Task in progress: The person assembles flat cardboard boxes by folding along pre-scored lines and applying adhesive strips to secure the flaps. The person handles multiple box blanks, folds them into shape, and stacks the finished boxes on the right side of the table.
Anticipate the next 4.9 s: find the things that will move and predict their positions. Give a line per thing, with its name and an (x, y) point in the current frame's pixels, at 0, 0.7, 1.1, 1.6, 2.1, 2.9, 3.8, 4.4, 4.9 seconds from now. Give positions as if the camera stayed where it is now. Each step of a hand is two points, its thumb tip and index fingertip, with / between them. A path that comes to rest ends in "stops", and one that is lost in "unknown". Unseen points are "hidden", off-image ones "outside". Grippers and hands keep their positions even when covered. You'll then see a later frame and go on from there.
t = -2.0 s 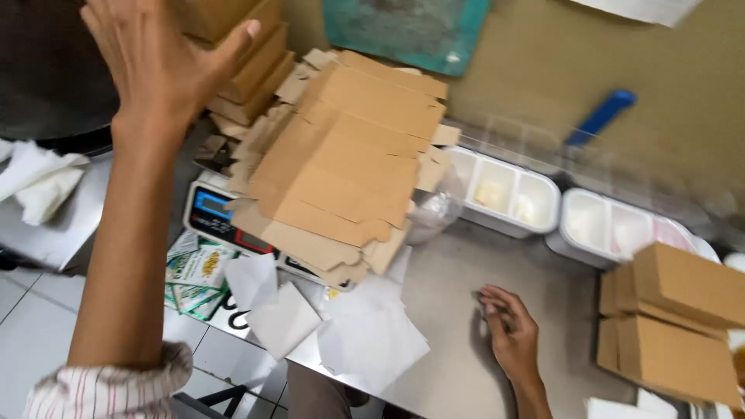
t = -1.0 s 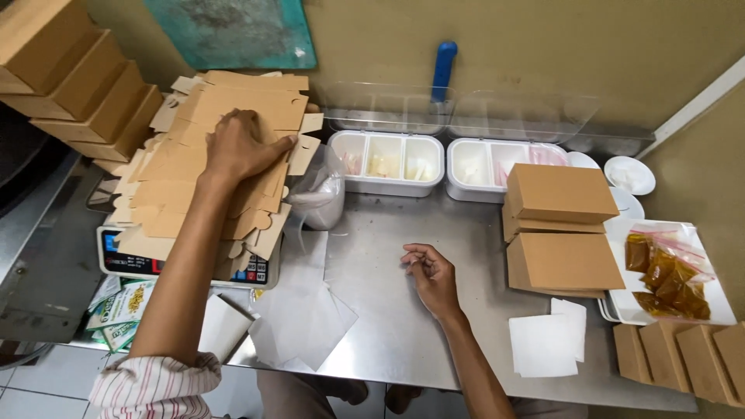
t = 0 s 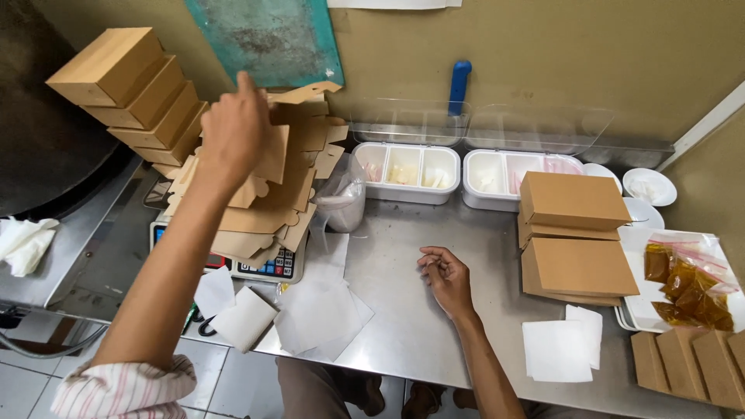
flat brown cardboard box blank: (258, 142) (328, 278) (411, 329) (449, 307) (418, 293) (404, 283) stops
left hand: (255, 95)/(248, 96) (331, 186)/(330, 210) (425, 263)/(413, 281) (426, 326)/(428, 298) (421, 321)/(410, 280) (441, 331)/(451, 314) (437, 321)/(450, 313) stops
right hand: (428, 259)/(420, 254) (473, 291)/(449, 271) (545, 346)/(497, 324) (514, 358)/(498, 350) (455, 360)/(474, 330) (475, 307)/(478, 296) (454, 325)/(479, 295) (435, 351)/(458, 310) (480, 307)/(482, 307)

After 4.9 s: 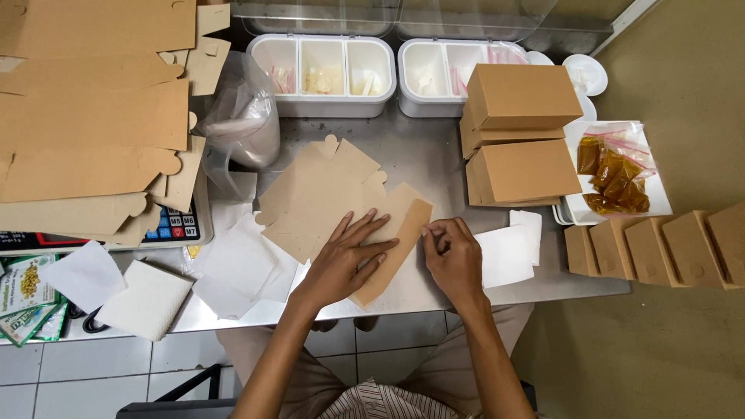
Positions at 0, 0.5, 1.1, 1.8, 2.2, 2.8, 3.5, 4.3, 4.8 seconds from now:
right hand: (427, 231)/(429, 232) (424, 232)/(424, 232) (403, 265)/(400, 261) (385, 286)/(384, 285) (428, 230)/(428, 229) (399, 272)/(399, 269) (382, 290)/(380, 291) (428, 230)/(427, 231) (401, 267)/(399, 263)

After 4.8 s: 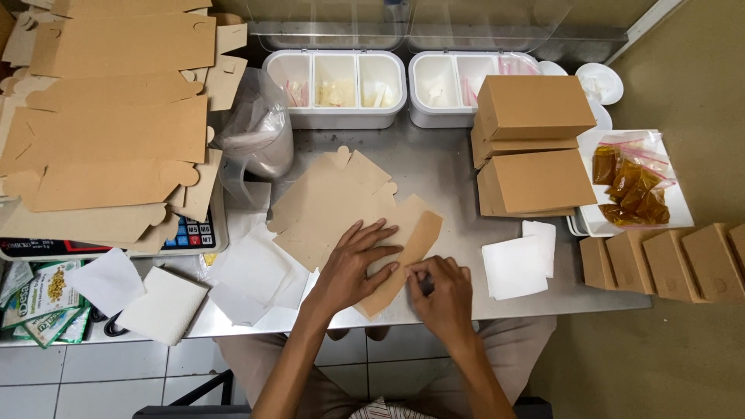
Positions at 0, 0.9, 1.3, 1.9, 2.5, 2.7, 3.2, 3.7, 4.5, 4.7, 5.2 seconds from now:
right hand: (412, 277)/(410, 273) (434, 243)/(434, 244) (427, 251)/(429, 252) (395, 294)/(398, 295) (430, 251)/(432, 254) (436, 240)/(435, 243) (428, 255)/(427, 254) (399, 285)/(400, 286) (435, 249)/(435, 250) (441, 244)/(440, 245) (416, 275)/(414, 273)

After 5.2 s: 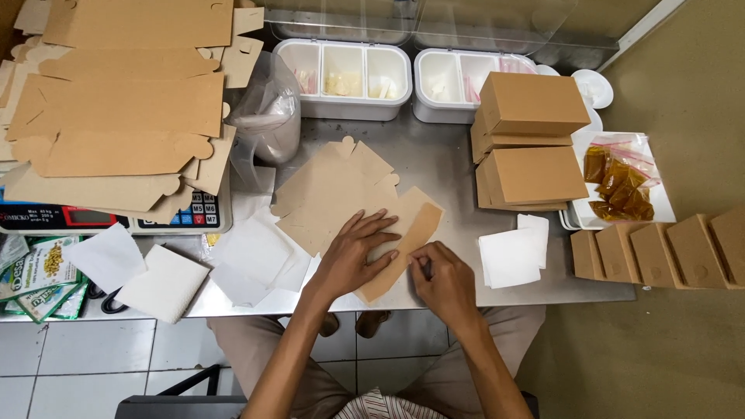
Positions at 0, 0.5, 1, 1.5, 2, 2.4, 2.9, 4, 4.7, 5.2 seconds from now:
flat brown cardboard box blank: (355, 218) (356, 220) (363, 222) (390, 253) (356, 257) (350, 249) stops
left hand: (396, 255)/(401, 240) (379, 245)/(399, 230) (332, 248)/(358, 212) (377, 336)/(361, 331) (419, 276)/(412, 240) (423, 276)/(414, 233) (415, 276)/(420, 241) (409, 267)/(421, 239) (410, 270)/(420, 240) (391, 299)/(411, 242)
right hand: (415, 262)/(413, 260) (397, 288)/(391, 258) (428, 266)/(417, 266) (508, 238)/(530, 232) (439, 253)/(443, 244) (424, 270)/(416, 254) (415, 297)/(423, 287) (429, 235)/(431, 233) (428, 270)/(427, 271) (418, 300)/(426, 300)

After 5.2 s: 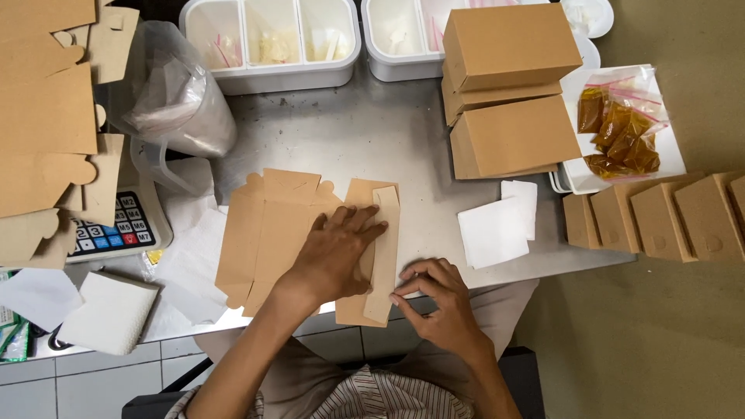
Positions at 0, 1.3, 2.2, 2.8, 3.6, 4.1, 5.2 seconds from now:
right hand: (392, 296)/(400, 296) (400, 212)/(402, 216) (388, 299)/(393, 300) (396, 240)/(397, 241) (397, 242)/(397, 240) (385, 297)/(389, 297) (397, 210)/(403, 212)

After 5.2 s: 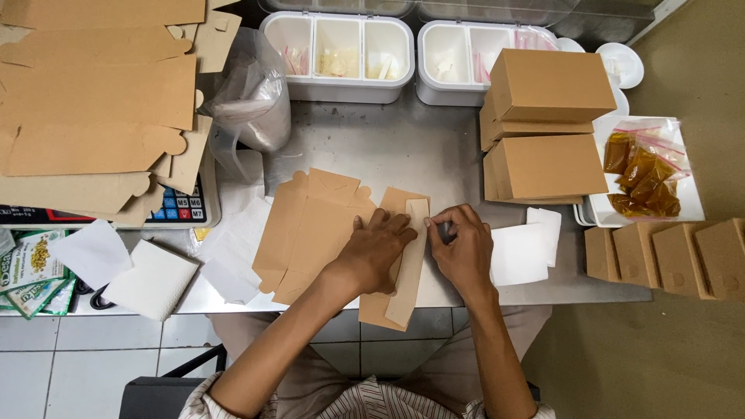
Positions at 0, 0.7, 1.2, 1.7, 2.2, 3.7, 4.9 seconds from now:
flat brown cardboard box blank: (341, 246) (340, 247) (343, 247) (343, 246) (345, 255) (351, 239) (334, 230)
left hand: (385, 292)/(411, 238) (383, 293)/(410, 239) (386, 296)/(411, 240) (387, 294)/(410, 239) (395, 308)/(392, 242) (344, 274)/(366, 261) (386, 290)/(395, 252)
right hand: (429, 222)/(435, 224) (417, 277)/(418, 265) (417, 300)/(420, 263) (425, 243)/(433, 225) (435, 256)/(441, 226) (432, 277)/(419, 286) (411, 245)/(428, 211)

